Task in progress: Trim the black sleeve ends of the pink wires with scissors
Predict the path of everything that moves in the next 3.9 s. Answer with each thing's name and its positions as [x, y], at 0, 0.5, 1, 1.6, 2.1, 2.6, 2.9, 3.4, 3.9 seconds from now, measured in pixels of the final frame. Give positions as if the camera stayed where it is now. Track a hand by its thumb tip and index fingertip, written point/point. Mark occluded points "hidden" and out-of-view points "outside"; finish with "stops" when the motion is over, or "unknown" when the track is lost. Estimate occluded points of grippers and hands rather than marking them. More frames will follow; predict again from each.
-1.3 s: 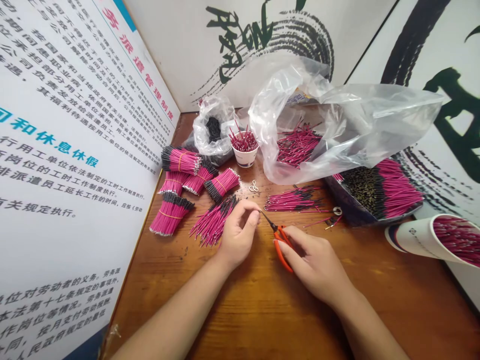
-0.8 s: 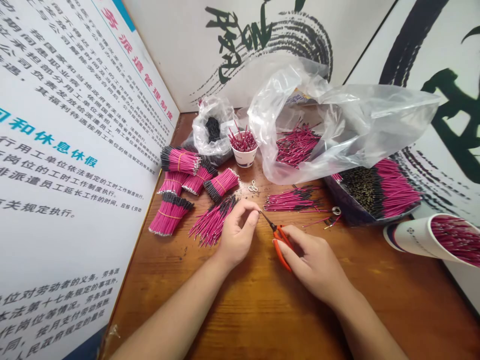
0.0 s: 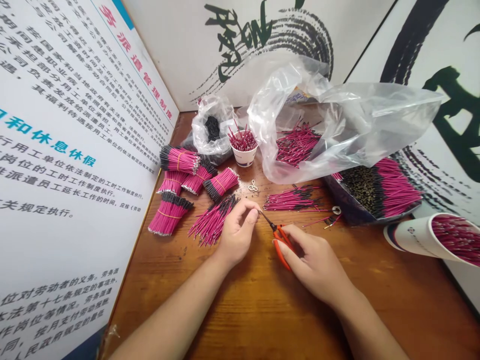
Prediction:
orange-handled scissors: [279, 235] [279, 234] [279, 234] [280, 235] [280, 235] [280, 235] [280, 236] [287, 230] [292, 219]
left hand: [258, 208]/[260, 216] [257, 207]/[259, 217] [258, 208]/[259, 219] [257, 208]/[258, 220] [257, 209]/[259, 222] [257, 208]/[259, 221] [257, 208]/[259, 222] [257, 208]/[259, 223] [263, 222]/[263, 228]
right hand: [277, 242]/[280, 248] [278, 241]/[279, 245] [277, 242]/[279, 246] [278, 242]/[281, 246] [280, 242]/[282, 248] [279, 244]/[281, 249] [279, 244]/[281, 250] [284, 236]/[284, 238] [289, 226]/[287, 227]

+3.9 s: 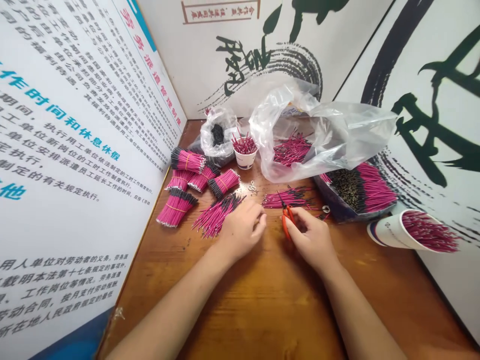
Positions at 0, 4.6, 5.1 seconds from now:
left hand: [261, 216]/[261, 221] [278, 231]/[281, 236] [278, 231]/[282, 236]

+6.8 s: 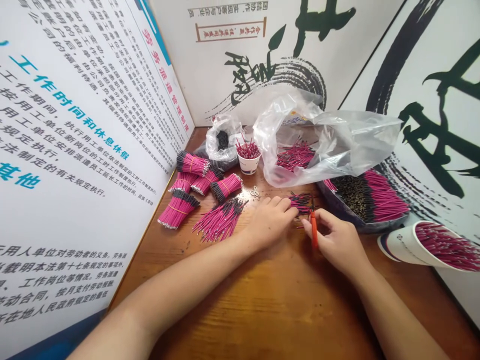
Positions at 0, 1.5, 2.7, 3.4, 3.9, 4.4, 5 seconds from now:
orange-handled scissors: [313, 222] [284, 226] stops
left hand: [291, 215]/[289, 214] [264, 204]/[268, 211] stops
right hand: [301, 222]/[309, 229] [282, 231]/[284, 236] stops

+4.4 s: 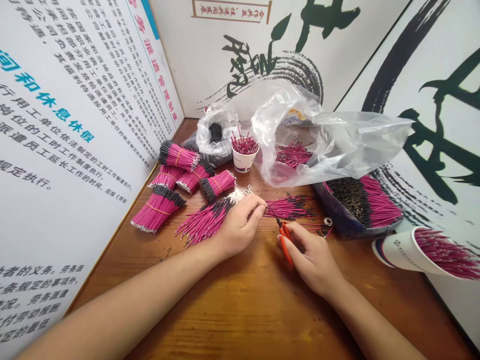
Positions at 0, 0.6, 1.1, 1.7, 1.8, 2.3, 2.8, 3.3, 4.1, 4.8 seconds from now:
orange-handled scissors: [283, 233] [283, 234] [283, 233] [284, 233] [284, 233] [283, 234] [282, 234] [283, 234] [288, 233] [297, 227]
pink wire with black sleeve: [267, 206] [267, 206] [268, 206] [268, 206] [268, 206] [268, 206] [268, 206] [268, 206] [271, 209] [279, 218]
left hand: [264, 206]/[265, 217] [265, 207]/[267, 214] [265, 207]/[266, 216] [266, 207]/[266, 217] [265, 206]/[266, 216] [265, 208]/[266, 217] [266, 207]/[267, 218] [265, 208]/[267, 216] [267, 212]/[267, 216] [269, 240]/[269, 238]
right hand: [281, 237]/[282, 244] [280, 238]/[282, 246] [280, 238]/[281, 245] [281, 237]/[283, 246] [281, 237]/[283, 246] [280, 238]/[281, 245] [280, 239]/[282, 247] [281, 238]/[283, 247] [284, 237]/[285, 245] [293, 230]/[290, 233]

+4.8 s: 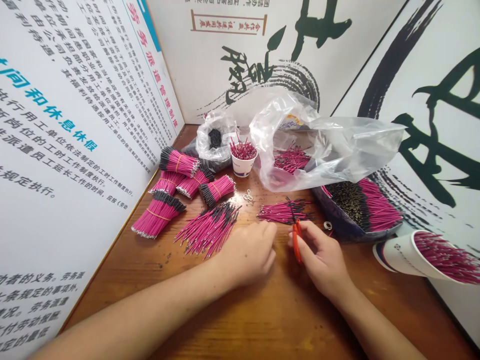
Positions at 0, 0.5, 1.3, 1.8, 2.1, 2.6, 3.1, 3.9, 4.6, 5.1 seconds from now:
orange-handled scissors: [296, 232] [291, 226] [298, 232] [294, 241] [289, 238] [273, 226] [277, 235] [275, 240] stops
pink wire with black sleeve: [278, 223] [278, 228] hidden hidden hidden [257, 222] [252, 214] stops
left hand: [269, 245]/[269, 243] [273, 249]/[270, 248] [271, 240]/[269, 243] [279, 244]/[283, 239] [277, 239]/[274, 241] [255, 224]/[261, 228] [249, 217]/[254, 219] stops
right hand: [292, 235]/[290, 238] [296, 232]/[291, 226] [294, 236]/[294, 235] [288, 243]/[287, 240] [286, 242]/[285, 238] [269, 229]/[269, 229] [272, 239]/[271, 237] [273, 247]/[271, 247] [271, 246]/[271, 254] [272, 247]/[269, 249]

